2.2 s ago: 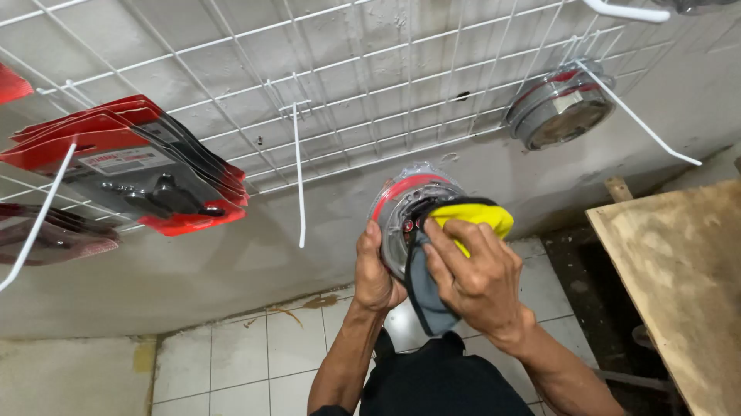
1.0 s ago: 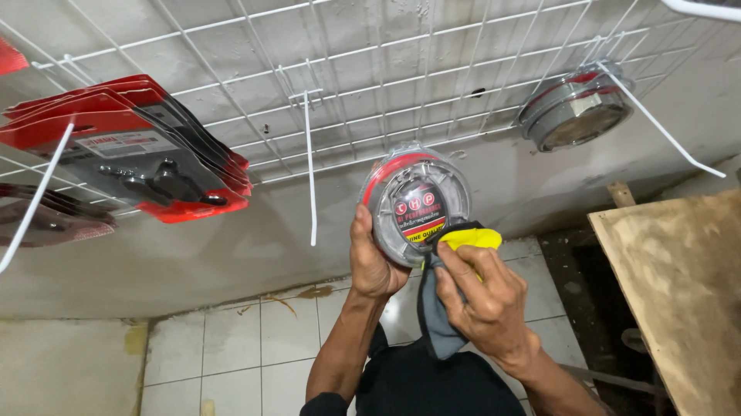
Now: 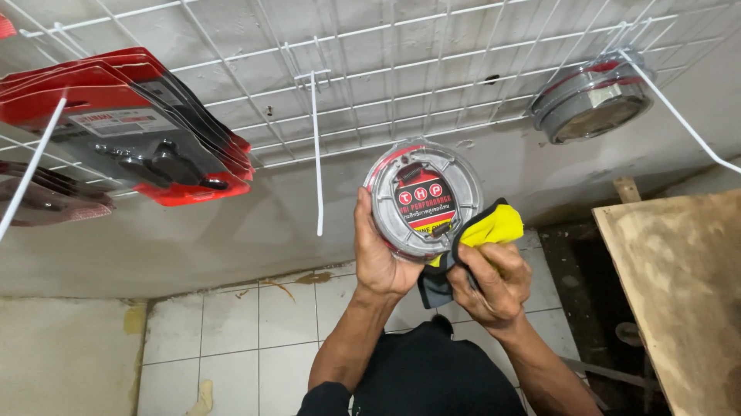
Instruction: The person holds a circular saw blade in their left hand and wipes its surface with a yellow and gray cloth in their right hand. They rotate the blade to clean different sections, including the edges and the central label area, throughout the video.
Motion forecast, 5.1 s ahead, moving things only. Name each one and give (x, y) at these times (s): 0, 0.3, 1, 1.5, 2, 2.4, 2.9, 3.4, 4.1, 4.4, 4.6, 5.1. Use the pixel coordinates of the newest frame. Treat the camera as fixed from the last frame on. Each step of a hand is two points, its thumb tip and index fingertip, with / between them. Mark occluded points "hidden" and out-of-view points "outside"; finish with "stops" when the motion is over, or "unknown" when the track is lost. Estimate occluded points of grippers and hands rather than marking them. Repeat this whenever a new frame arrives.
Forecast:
round metal part in clear plastic pack with red THP label: (423, 200) (422, 202) (420, 203) (416, 205) (412, 209) (418, 216) (441, 216) (457, 228) (439, 234) (450, 230) (446, 234) (441, 234)
yellow and gray cloth: (471, 246) (450, 268) (458, 253) (452, 264) (465, 258) (492, 247) (479, 289) (465, 273) (490, 265) (470, 263) (467, 264) (489, 254)
left hand: (358, 193)/(400, 170) (361, 197)/(396, 176) (358, 199)/(390, 176) (358, 207)/(390, 180) (349, 213)/(383, 184) (352, 216)/(388, 188) (379, 209)/(417, 184) (410, 224)/(442, 230) (386, 215)/(427, 218) (395, 217)/(438, 218) (388, 219)/(435, 221) (394, 229)/(431, 218)
right hand: (459, 256)/(458, 247) (434, 273)/(437, 256) (442, 262)/(435, 248) (440, 271)/(443, 249) (449, 260)/(449, 239) (485, 245)/(475, 222) (453, 289)/(444, 263) (445, 243)/(438, 220) (474, 231)/(474, 217) (450, 242)/(439, 226) (443, 252)/(435, 236) (470, 217)/(468, 202)

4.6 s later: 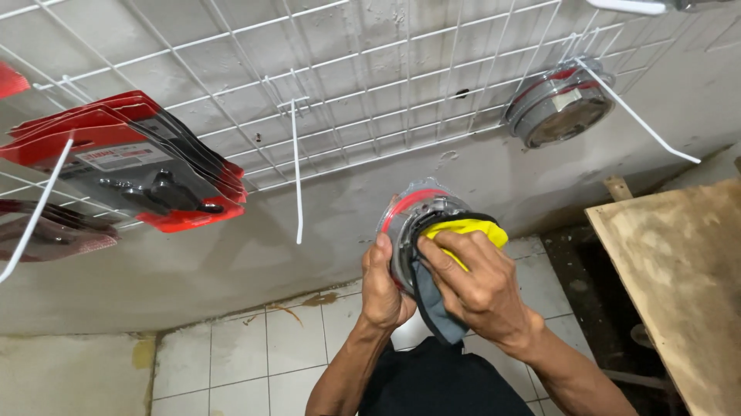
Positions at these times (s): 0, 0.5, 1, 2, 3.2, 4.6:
yellow and gray cloth: (449, 266) (470, 255) (473, 249) (457, 256) (453, 265) (454, 267)
left hand: (373, 229)/(416, 227) (381, 239)/(416, 227) (378, 237)/(409, 219) (389, 237)/(406, 200) (385, 228)/(422, 232) (392, 236)/(413, 200)
right hand: (427, 257)/(417, 242) (450, 222)/(446, 208) (462, 215)/(455, 204) (439, 229)/(433, 213) (432, 243)/(425, 230) (423, 262)/(420, 249)

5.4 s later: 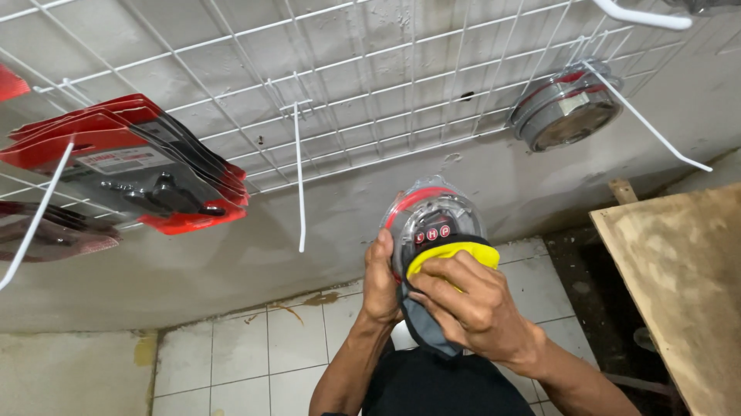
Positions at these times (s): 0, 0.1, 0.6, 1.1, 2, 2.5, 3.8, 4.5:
round metal part in clear plastic pack with red THP label: (433, 236) (422, 235) (430, 246) (435, 262) (428, 261) (421, 251) (393, 220) (432, 242)
yellow and gray cloth: (442, 284) (460, 282) (473, 261) (478, 257) (473, 245) (455, 237) (430, 293) (497, 252)
left hand: (383, 233)/(407, 204) (374, 231)/(401, 197) (383, 237)/(412, 207) (393, 231)/(428, 243) (389, 242)/(415, 211) (375, 236)/(408, 219) (350, 266)/(346, 216) (362, 248)/(416, 209)
right hand: (417, 297)/(411, 283) (439, 285)/(435, 274) (451, 225)/(450, 217) (447, 223)/(442, 211) (431, 222)/(428, 207) (451, 209)/(448, 194) (448, 245)/(431, 239) (473, 227)/(479, 199)

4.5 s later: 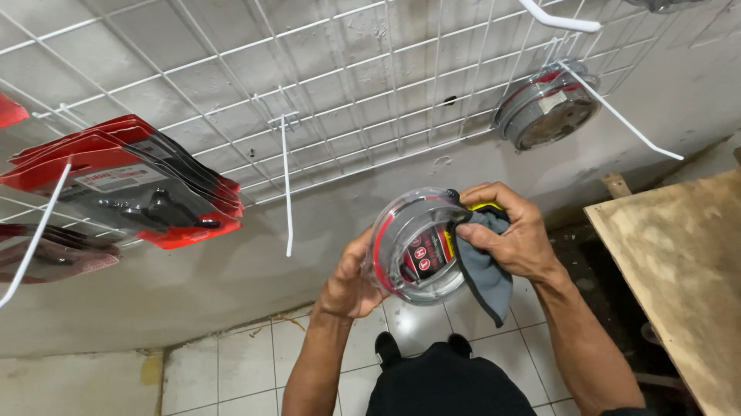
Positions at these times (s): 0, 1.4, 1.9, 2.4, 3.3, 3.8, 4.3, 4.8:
round metal part in clear plastic pack with red THP label: (418, 247) (425, 267) (397, 243) (388, 237) (411, 241) (411, 241) (397, 238) (404, 235)
yellow and gray cloth: (483, 254) (455, 236) (436, 263) (497, 277) (444, 241) (443, 239) (459, 262) (439, 273)
left hand: (349, 257)/(403, 216) (423, 293)/(420, 277) (390, 265)/(388, 243) (362, 261)/(370, 218) (407, 273)/(403, 254) (407, 270)/(405, 255) (381, 270)/(387, 231) (391, 267)/(395, 238)
right hand: (458, 231)/(462, 204) (417, 257)/(409, 237) (432, 237)/(443, 213) (541, 235)/(536, 229) (419, 231)/(416, 220) (417, 233)/(407, 227) (437, 257)/(432, 240) (415, 271)/(407, 256)

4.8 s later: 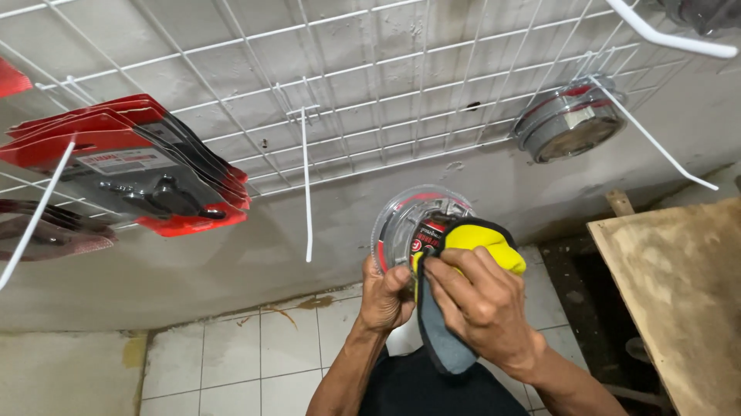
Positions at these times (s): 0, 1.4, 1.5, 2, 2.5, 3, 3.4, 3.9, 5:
round metal part in clear plastic pack with red THP label: (424, 238) (426, 233) (427, 230) (422, 233) (410, 225) (449, 290) (436, 291) (417, 240) (404, 212)
yellow and gray cloth: (460, 281) (475, 230) (459, 250) (475, 228) (486, 277) (503, 272) (474, 264) (490, 249) (438, 282)
left hand: (409, 270)/(413, 239) (418, 271)/(422, 234) (415, 268)/(416, 234) (406, 253)/(415, 233) (368, 235)/(390, 210) (430, 298)/(446, 271) (416, 291)/(431, 269) (389, 241)/(404, 227) (368, 227)/(381, 202)
right hand: (433, 276)/(427, 261) (448, 217)/(447, 205) (425, 250)/(417, 235) (451, 205)/(444, 201) (514, 237)/(503, 223) (461, 235)/(450, 235) (434, 235)/(434, 243) (438, 245)/(433, 218) (460, 233)/(458, 228)

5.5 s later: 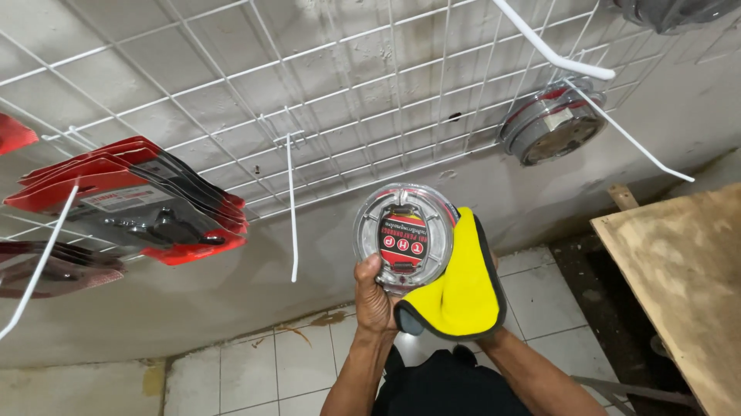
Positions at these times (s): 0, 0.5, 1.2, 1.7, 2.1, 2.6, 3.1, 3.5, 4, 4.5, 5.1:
round metal part in clear plastic pack with red THP label: (406, 237) (434, 297) (414, 262) (408, 275) (408, 278) (402, 268) (402, 248) (410, 252) (401, 270) (384, 229) (419, 245)
yellow and gray cloth: (457, 287) (481, 248) (503, 262) (452, 264) (444, 262) (436, 262) (452, 285) (466, 259) (430, 260) (451, 301) (492, 279)
left hand: (376, 257)/(388, 236) (408, 298)/(423, 280) (412, 283)/(407, 274) (411, 302)/(403, 296) (409, 302)/(398, 301) (411, 293)/(395, 296) (416, 285)/(403, 296) (421, 288)/(410, 290) (400, 299)/(387, 305) (401, 263)/(385, 247) (376, 277)/(384, 191)
right hand: (420, 237)/(423, 236) (415, 244)/(424, 250) (489, 225)/(486, 215) (433, 243)/(427, 234) (429, 248)/(420, 239) (421, 243)/(413, 228) (438, 230)/(431, 212) (441, 238)/(435, 213) (409, 262)/(397, 242) (429, 268)/(424, 249) (469, 238)/(469, 210)

